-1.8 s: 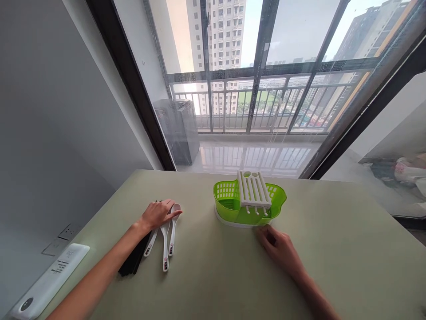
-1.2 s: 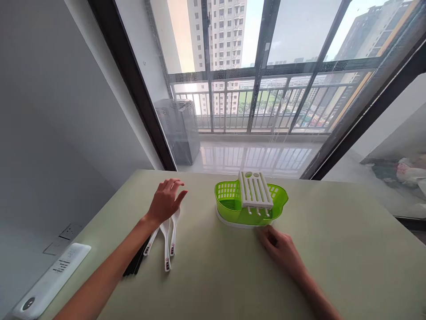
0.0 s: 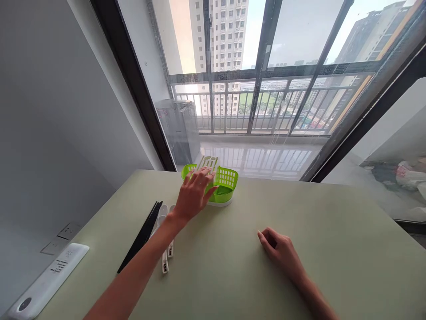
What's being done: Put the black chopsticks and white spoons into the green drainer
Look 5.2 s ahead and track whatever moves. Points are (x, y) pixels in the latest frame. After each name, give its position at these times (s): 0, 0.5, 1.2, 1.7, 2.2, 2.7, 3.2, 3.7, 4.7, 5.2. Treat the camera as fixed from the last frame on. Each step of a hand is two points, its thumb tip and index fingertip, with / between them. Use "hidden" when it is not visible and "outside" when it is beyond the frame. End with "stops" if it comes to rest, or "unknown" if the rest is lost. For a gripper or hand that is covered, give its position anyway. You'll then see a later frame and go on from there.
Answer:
green drainer basket: (210, 182) (177, 180) (175, 180) (170, 186) stops
left hand: (216, 188)/(218, 175) (173, 179)/(175, 171) (177, 174)/(178, 162) (169, 183)/(172, 170) (210, 217)/(215, 207) (242, 233)/(245, 232) (243, 235)/(246, 235) (244, 236)/(247, 236) (201, 263)/(205, 267) (135, 267)/(121, 251)

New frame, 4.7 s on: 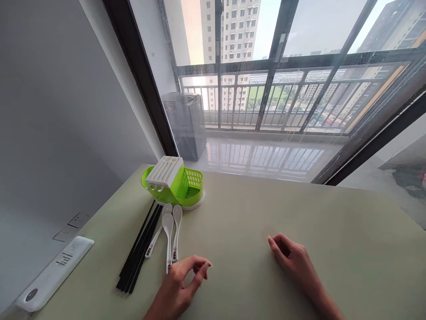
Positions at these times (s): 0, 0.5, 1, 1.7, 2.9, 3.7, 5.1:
pair of black chopsticks: (137, 246) (137, 246) (137, 243) hidden (222, 255) (228, 258) (222, 266)
pair of black chopsticks: (140, 248) (140, 248) (138, 244) hidden (224, 256) (230, 260) (224, 278)
pair of black chopsticks: (144, 249) (144, 249) (140, 245) hidden (225, 257) (232, 261) (228, 280)
left hand: (206, 266)/(209, 270) (138, 264)/(124, 246) (135, 260)/(127, 257) unknown

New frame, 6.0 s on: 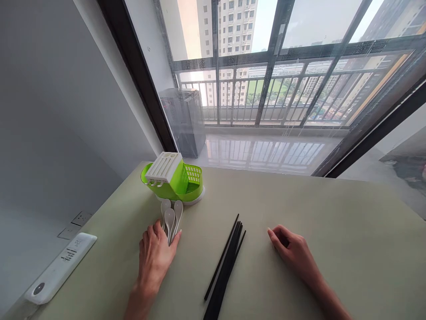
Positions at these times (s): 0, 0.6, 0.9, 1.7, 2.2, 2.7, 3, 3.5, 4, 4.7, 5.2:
green drainer basket: (173, 179) (173, 179) (173, 179) (173, 179) (173, 179) (173, 179) (173, 179) (173, 179) (173, 179) (183, 177) (232, 180)
bunch of white spoons: (171, 221) (171, 221) (172, 221) (171, 222) (180, 223) (260, 242) (271, 247) (275, 243) (271, 267) stops
left hand: (176, 232)/(160, 226) (174, 232)/(161, 228) (173, 231)/(163, 228) (170, 233)/(165, 234) (178, 238)/(179, 247) (255, 260)/(253, 261) (261, 267)/(264, 260) (279, 275)/(271, 266) (188, 183)/(181, 173) (178, 178)/(181, 164) (240, 178)/(242, 170)
right hand: (269, 233)/(278, 245) (269, 233)/(278, 245) (269, 233)/(278, 245) (268, 233)/(278, 245) (268, 232)/(278, 244) (271, 231)/(264, 218) (265, 234)/(259, 225) (272, 239)/(260, 229) (269, 238)/(260, 229) (282, 219)/(274, 220) (295, 218)/(287, 220)

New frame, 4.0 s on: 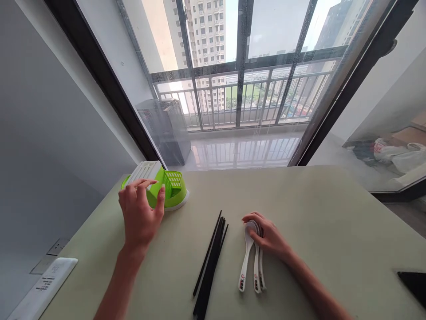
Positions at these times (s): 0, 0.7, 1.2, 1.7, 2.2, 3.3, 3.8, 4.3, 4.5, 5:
green drainer basket: (156, 187) (164, 186) (210, 182) (244, 187) (249, 191) stops
pair of black chopsticks: (208, 253) (208, 253) (208, 253) (208, 253) (208, 253) (196, 238) (202, 223) (205, 226) (207, 224) (234, 159)
left hand: (166, 190)/(160, 182) (157, 187)/(160, 174) (215, 179)/(217, 172) (256, 188)/(258, 178) (211, 207)/(211, 214) (186, 247)/(190, 253) (204, 227)/(205, 223) (206, 235)/(210, 233) (210, 239)/(213, 236) (207, 234)/(207, 231)
right hand: (251, 231)/(243, 223) (259, 211)/(254, 213) (269, 207)/(265, 211) (272, 211)/(272, 198) (271, 212)/(266, 204) (286, 238)/(288, 227) (213, 233)/(207, 212) (201, 223)/(206, 231) (201, 217)/(207, 225) (239, 137)/(242, 148)

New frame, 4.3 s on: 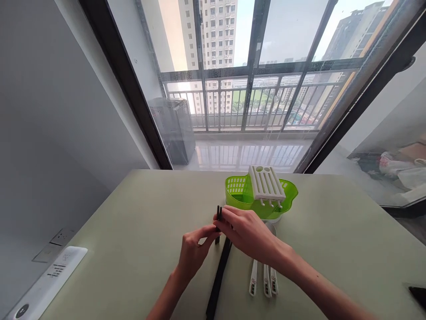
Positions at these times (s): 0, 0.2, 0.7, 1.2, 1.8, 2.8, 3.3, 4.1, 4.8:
pair of black chopsticks: (218, 223) (220, 221) (255, 159) (242, 178) (245, 172) stops
pair of black chopsticks: (219, 273) (219, 273) (219, 273) (219, 273) (218, 265) (214, 224) (231, 215) stops
left hand: (218, 233)/(221, 231) (220, 237)/(222, 234) (217, 232)/(216, 229) (219, 237)/(219, 243) (225, 252)/(218, 251) (214, 225)/(215, 222) (229, 222)/(231, 220) (226, 235)/(229, 231) (225, 235)/(231, 233)
right hand: (216, 220)/(220, 228) (217, 214)/(221, 222) (264, 138)/(265, 148) (242, 155)/(245, 161) (257, 210)/(249, 198) (246, 229)/(239, 217) (229, 207)/(227, 208) (232, 208)/(233, 217) (232, 204)/(234, 213)

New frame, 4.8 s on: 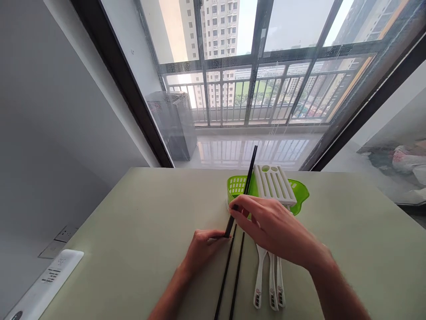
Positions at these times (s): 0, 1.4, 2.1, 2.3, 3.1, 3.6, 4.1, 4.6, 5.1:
pair of black chopsticks: (231, 222) (249, 174) stops
pair of black chopsticks: (232, 273) (232, 269) (199, 233) (185, 235) (205, 228) (208, 225) (214, 220) (216, 220) (264, 153)
left hand: (227, 239)/(233, 237) (241, 263)/(232, 249) (205, 231)/(204, 230) (200, 228)/(202, 227) (218, 230)/(215, 235) (210, 231)/(211, 233) (214, 232)/(216, 231) (216, 236)/(221, 231) (219, 236)/(219, 230)
right hand: (234, 211)/(237, 221) (249, 181)/(246, 175) (262, 203)/(256, 200) (259, 205)/(253, 202) (210, 225)/(207, 231) (202, 217)/(207, 226) (212, 209)/(215, 216) (211, 213)/(214, 217) (282, 128)/(283, 141)

